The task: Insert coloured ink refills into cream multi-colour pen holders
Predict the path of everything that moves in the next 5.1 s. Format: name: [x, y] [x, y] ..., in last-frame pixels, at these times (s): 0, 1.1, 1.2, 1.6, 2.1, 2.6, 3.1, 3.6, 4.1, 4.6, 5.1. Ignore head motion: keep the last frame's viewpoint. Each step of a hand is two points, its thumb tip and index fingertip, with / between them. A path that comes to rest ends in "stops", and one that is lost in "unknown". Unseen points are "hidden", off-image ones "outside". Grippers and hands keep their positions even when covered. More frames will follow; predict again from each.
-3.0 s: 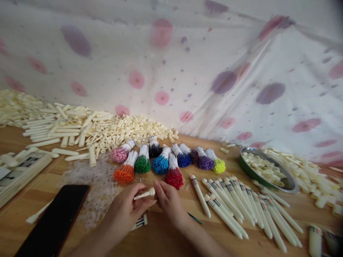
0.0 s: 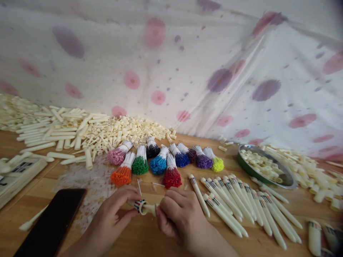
cream multi-colour pen: [135, 206] [136, 208] [136, 208] [136, 209] [135, 209] [134, 210] [134, 211] [137, 198] [141, 190] [143, 190] [152, 194]
cream pen top cap with stem: [152, 209] [159, 210] [159, 210] [153, 210] [152, 209] [153, 207] [150, 208] [150, 192] [160, 184] [159, 182] [162, 175]
left hand: [135, 207]/[141, 201] [140, 212]/[144, 204] [140, 212]/[145, 204] [141, 212]/[146, 204] [141, 214]/[146, 205] [141, 213]/[145, 205] [141, 212]/[144, 207] [141, 200]/[142, 189] [129, 197]/[136, 193] [131, 192]/[131, 202] [148, 203]/[147, 212]
right hand: [161, 204]/[164, 222] [171, 204]/[176, 222] [170, 204]/[174, 222] [162, 203]/[165, 218] [159, 202]/[163, 217] [160, 201]/[166, 215] [154, 203]/[158, 215] [152, 184]/[158, 196] [160, 175]/[162, 186] [160, 176]/[165, 186] [170, 169]/[168, 181]

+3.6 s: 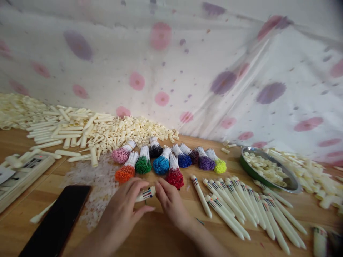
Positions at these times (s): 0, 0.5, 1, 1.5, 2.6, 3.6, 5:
cream multi-colour pen: [141, 196] [145, 189] [146, 189] [155, 193] [153, 204] [152, 203] [152, 201]
cream pen top cap with stem: [153, 191] [163, 183] [162, 182] [165, 174] [157, 175] stops
left hand: [145, 198]/[146, 188] [134, 195]/[140, 192] [135, 190]/[135, 200] [152, 201]/[150, 210] [153, 206]/[155, 204] [148, 204]/[156, 217] [152, 208]/[153, 217]
right hand: [156, 183]/[161, 195] [163, 175]/[165, 185] [163, 176]/[168, 186] [174, 169]/[171, 180] [156, 178]/[148, 178] [159, 179]/[152, 173] [157, 181]/[154, 172]

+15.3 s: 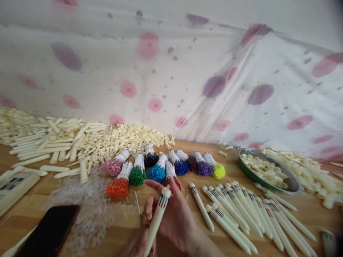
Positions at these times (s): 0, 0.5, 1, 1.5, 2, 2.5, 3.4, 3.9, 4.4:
cream multi-colour pen: [156, 222] [154, 221] [148, 215] [151, 212] [227, 198] [225, 195] stops
cream pen top cap with stem: [166, 191] [164, 189] [159, 185] [163, 189] hidden hidden hidden hidden hidden
empty cream pen barrel: [84, 171] [84, 171] [84, 171] [84, 171] [84, 171] [81, 177] [112, 242] stops
left hand: [154, 208]/[151, 223] [148, 212]/[153, 205] [138, 221]/[146, 241] [144, 226]/[147, 219] [124, 200]/[123, 194] [75, 178]/[88, 174] [119, 216]/[122, 209] [109, 149]/[111, 143] [104, 144]/[104, 145]
right hand: [169, 177]/[146, 184] [172, 178]/[149, 190] [162, 182]/[151, 182] [160, 191]/[151, 187] [217, 180]/[216, 177] [167, 199]/[163, 200] [155, 207]/[151, 209] [155, 208]/[154, 213] [153, 208]/[152, 214]

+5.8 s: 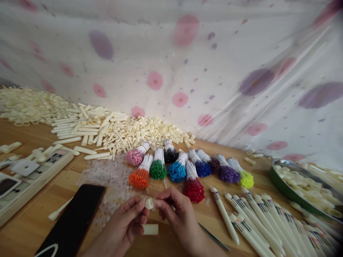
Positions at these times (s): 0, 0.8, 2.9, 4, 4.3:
cream refill holder with stem: [150, 204] [151, 207] [150, 208] [169, 220] hidden
left hand: [150, 204]/[143, 206] [154, 204]/[148, 212] [153, 204]/[145, 216] [124, 148]/[124, 145] [118, 140]/[119, 141]
right hand: [156, 200]/[157, 206] [157, 197]/[157, 212] [155, 203]/[155, 214] [177, 206]/[176, 209] [154, 207]/[156, 204]

